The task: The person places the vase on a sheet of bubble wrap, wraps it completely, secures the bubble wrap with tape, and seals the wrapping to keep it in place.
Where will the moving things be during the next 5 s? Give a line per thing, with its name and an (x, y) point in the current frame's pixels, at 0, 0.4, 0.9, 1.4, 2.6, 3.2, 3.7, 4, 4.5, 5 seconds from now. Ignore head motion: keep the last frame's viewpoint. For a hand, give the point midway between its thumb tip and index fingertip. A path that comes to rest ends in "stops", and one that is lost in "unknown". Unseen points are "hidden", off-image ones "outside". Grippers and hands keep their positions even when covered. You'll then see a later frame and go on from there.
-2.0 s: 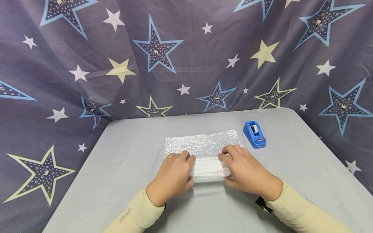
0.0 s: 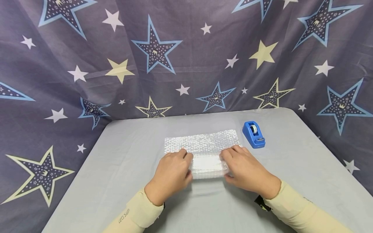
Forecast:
white vase in bubble wrap: (207, 164) (208, 163) (207, 161) (207, 160) (207, 158) (207, 157) (206, 156) stops
left hand: (182, 165) (182, 166) (181, 166) (182, 165) (181, 160) (182, 154) (181, 155) (182, 153) stops
right hand: (219, 165) (219, 164) (218, 161) (218, 159) (217, 157) (218, 157) (217, 156) (216, 154) stops

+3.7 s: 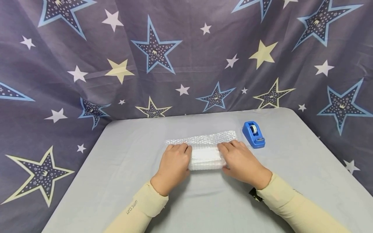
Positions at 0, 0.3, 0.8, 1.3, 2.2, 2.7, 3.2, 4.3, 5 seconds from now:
white vase in bubble wrap: (206, 156) (206, 155) (206, 154) (206, 154) (206, 153) (207, 157) (209, 168) stops
left hand: (181, 155) (182, 153) (182, 152) (183, 153) (182, 152) (181, 158) (183, 171) stops
right hand: (217, 156) (216, 154) (216, 153) (216, 151) (217, 151) (220, 156) (226, 167) (223, 169) (220, 166)

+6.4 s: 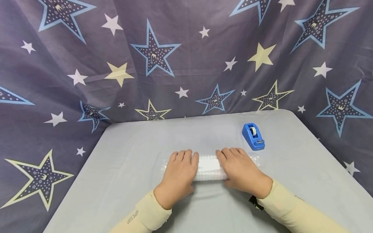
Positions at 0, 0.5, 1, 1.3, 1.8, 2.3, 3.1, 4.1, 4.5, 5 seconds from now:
white vase in bubble wrap: (209, 168) (210, 167) (210, 166) (210, 165) (209, 164) (209, 162) (209, 165) (210, 176) (210, 174) (210, 173)
left hand: (188, 168) (187, 166) (186, 163) (187, 162) (187, 161) (186, 160) (186, 165) (187, 178) (186, 175) (186, 174)
right hand: (216, 165) (216, 163) (216, 162) (217, 162) (216, 161) (217, 159) (218, 162) (221, 173) stops

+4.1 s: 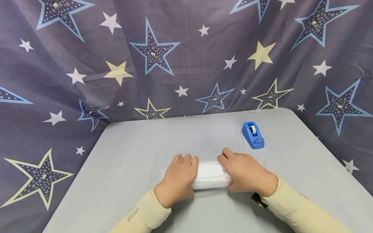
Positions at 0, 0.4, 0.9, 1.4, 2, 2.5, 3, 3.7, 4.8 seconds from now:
white vase in bubble wrap: (210, 175) (210, 173) (210, 171) (209, 170) (209, 168) (208, 166) (208, 165) (208, 163) (210, 175)
left hand: (186, 177) (186, 174) (186, 173) (186, 171) (186, 168) (185, 167) (185, 165) (186, 163) (185, 175)
right hand: (221, 172) (220, 169) (220, 169) (220, 167) (219, 164) (218, 163) (217, 162) (216, 159) (221, 172)

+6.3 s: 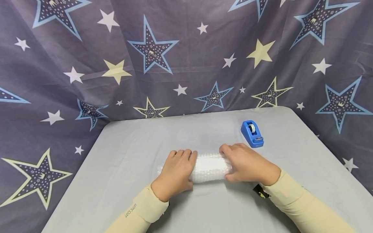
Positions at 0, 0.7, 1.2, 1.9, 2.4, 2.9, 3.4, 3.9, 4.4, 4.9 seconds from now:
left hand: (187, 165) (186, 162) (186, 160) (188, 160) (186, 160) (184, 175) (185, 171) (186, 167) (186, 164) (187, 160)
right hand: (219, 164) (218, 161) (216, 160) (219, 158) (218, 158) (223, 169) (221, 166) (221, 164) (221, 161) (222, 156)

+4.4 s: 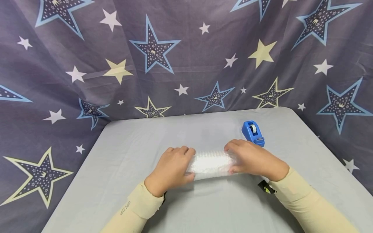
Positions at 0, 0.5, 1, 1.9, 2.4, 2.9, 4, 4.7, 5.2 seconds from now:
white vase in bubble wrap: (210, 164) (210, 161) (210, 159) (210, 156) stops
left hand: (187, 163) (188, 160) (189, 159) (188, 153) (187, 155) stops
right hand: (222, 161) (223, 156) (222, 155) (225, 150) (228, 147) (244, 133) (252, 138) (253, 135) (252, 135)

